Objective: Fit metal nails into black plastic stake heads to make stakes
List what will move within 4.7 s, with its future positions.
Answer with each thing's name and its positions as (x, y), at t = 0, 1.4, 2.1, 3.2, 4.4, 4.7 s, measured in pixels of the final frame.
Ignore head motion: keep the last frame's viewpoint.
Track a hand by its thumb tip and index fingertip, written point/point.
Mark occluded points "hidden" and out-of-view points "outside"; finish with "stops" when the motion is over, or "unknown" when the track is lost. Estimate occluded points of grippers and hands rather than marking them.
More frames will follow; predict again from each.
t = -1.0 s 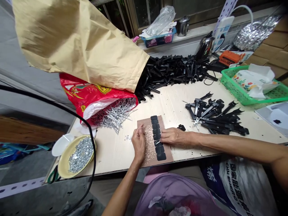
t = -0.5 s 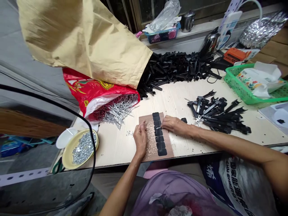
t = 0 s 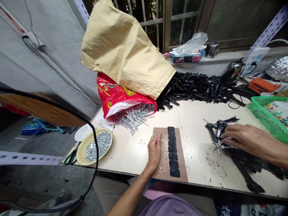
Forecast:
bunch of black plastic stake heads: hidden (161, 126) (152, 122) (162, 121) (145, 120) (141, 123)
left hand: (160, 137)/(163, 134) (164, 129)/(164, 124) (156, 123)/(154, 119) (167, 125)/(166, 128) (155, 121)/(152, 120) (150, 122)/(148, 120)
right hand: (220, 136)/(221, 136) (164, 116)/(163, 115) (176, 114)/(176, 113) (169, 106)/(170, 110) (167, 103)/(166, 100) (166, 102)/(165, 101)

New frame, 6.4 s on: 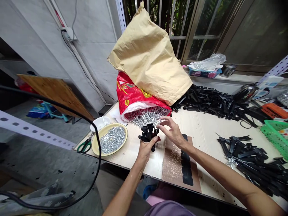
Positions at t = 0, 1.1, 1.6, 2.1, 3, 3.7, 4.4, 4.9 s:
bunch of black plastic stake heads: (149, 134) (152, 136) (144, 137) (141, 137) (152, 137) (147, 136) (148, 132) (149, 132)
left hand: (158, 138)/(156, 134) (159, 140)/(157, 135) (153, 141)/(151, 137) (150, 141)/(150, 139) (159, 142)/(157, 137) (155, 137)/(153, 136) (156, 136)/(154, 134) (157, 135)/(155, 134)
right hand: (159, 126)/(159, 119) (159, 122)/(159, 117) (156, 123)/(157, 125) (158, 126)/(158, 127) (153, 122)/(151, 119) (155, 125)/(156, 126) (154, 119)/(155, 114) (155, 123)/(153, 119)

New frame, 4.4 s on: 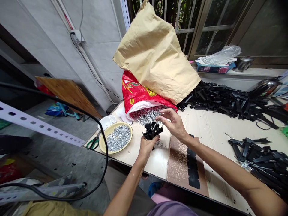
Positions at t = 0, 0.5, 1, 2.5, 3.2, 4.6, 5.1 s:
bunch of black plastic stake heads: (153, 131) (153, 131) (154, 131) (161, 128) (180, 127) (187, 117) hidden
left hand: (160, 135)/(158, 133) (162, 135)/(160, 133) (160, 134)/(158, 132) (165, 135)/(162, 132) (185, 132)/(177, 125) (191, 122)/(189, 112) (190, 109)/(189, 106)
right hand: (159, 119)/(160, 114) (160, 122)/(158, 119) (168, 119)/(170, 120) (168, 124)/(166, 125) (190, 130)/(182, 119) (211, 132)/(216, 124) (216, 129)/(218, 123)

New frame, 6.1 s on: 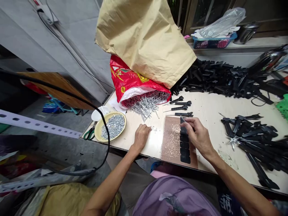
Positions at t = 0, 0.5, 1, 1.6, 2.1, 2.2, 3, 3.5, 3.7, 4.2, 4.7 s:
black plastic stake with nail: (185, 125) (189, 131) (194, 132) (194, 134) (212, 124) (211, 121) (209, 126) (206, 128) (214, 138) hidden hidden
black plastic stake with nail: (184, 114) (184, 114) (184, 114) (184, 114) (184, 114) (184, 114) (184, 114) (184, 114) (184, 114) (180, 108) (180, 108)
left hand: (151, 130)/(152, 130) (164, 124)/(163, 125) (167, 123)/(167, 123) (171, 123)/(171, 123) (180, 125)/(174, 119) (179, 126)/(174, 119) (176, 125)/(171, 119) (176, 125)/(171, 119) (175, 125)/(171, 119) (155, 123)/(156, 121) (151, 127)/(153, 125)
right hand: (186, 125)/(183, 119) (172, 127)/(169, 125) (176, 127)/(175, 127) (179, 127)/(176, 129) (197, 121)/(195, 121) (196, 118)/(195, 119) (196, 131)/(193, 133) (193, 132)/(191, 134) (203, 140)/(203, 143) (177, 113)/(176, 114) (180, 110)/(176, 109)

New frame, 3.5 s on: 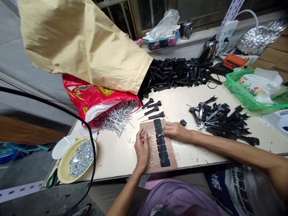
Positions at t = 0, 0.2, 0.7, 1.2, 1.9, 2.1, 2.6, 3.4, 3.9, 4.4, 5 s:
black plastic stake with nail: (176, 127) (183, 135) hidden hidden hidden hidden hidden hidden hidden hidden hidden
black plastic stake with nail: (156, 116) (156, 116) (151, 113) (151, 113) (154, 134) (156, 134) (161, 134) (163, 134) (165, 136) (167, 138) (171, 138)
left hand: (147, 135)/(143, 129) (146, 135)/(142, 129) (127, 139)/(129, 136) (126, 143)/(129, 140) (127, 140)/(130, 138) (131, 140)/(134, 137) (133, 139)/(136, 135) (137, 139)/(140, 140) (139, 139)/(141, 142) (142, 138)/(143, 141) (149, 137)/(150, 142)
right hand: (165, 136)/(165, 137) (174, 141)/(176, 143) (149, 120)/(149, 120) (148, 117)/(145, 116) (140, 140)/(135, 139) (141, 139)/(138, 138) (145, 138)/(145, 138) (146, 138)/(148, 138) (146, 140)/(149, 138) (148, 138)/(150, 140) (155, 138)/(154, 138)

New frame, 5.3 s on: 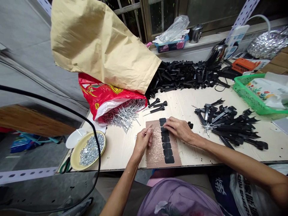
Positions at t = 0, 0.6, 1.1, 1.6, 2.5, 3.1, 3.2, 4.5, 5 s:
black plastic stake with nail: (181, 127) (182, 119) (181, 129) (184, 137) hidden hidden hidden hidden hidden
black plastic stake with nail: (158, 109) (158, 109) (158, 109) (158, 109) (157, 110) (158, 114) (158, 120) (161, 136) (165, 134)
left hand: (152, 129)/(154, 128) (153, 131)/(152, 126) (153, 131)/(152, 126) (152, 131)/(152, 126) (132, 138)/(133, 133) (135, 140)/(136, 137) (135, 140)/(136, 137) (137, 139)/(139, 137) (138, 135)/(141, 134)
right hand: (166, 126)/(164, 126) (170, 128)/(170, 131) (169, 134)/(170, 136) (171, 141)/(171, 143) (148, 115)/(150, 115) (151, 118)/(147, 116) (150, 123)/(145, 121) (151, 138)/(146, 137) (147, 135)/(145, 134)

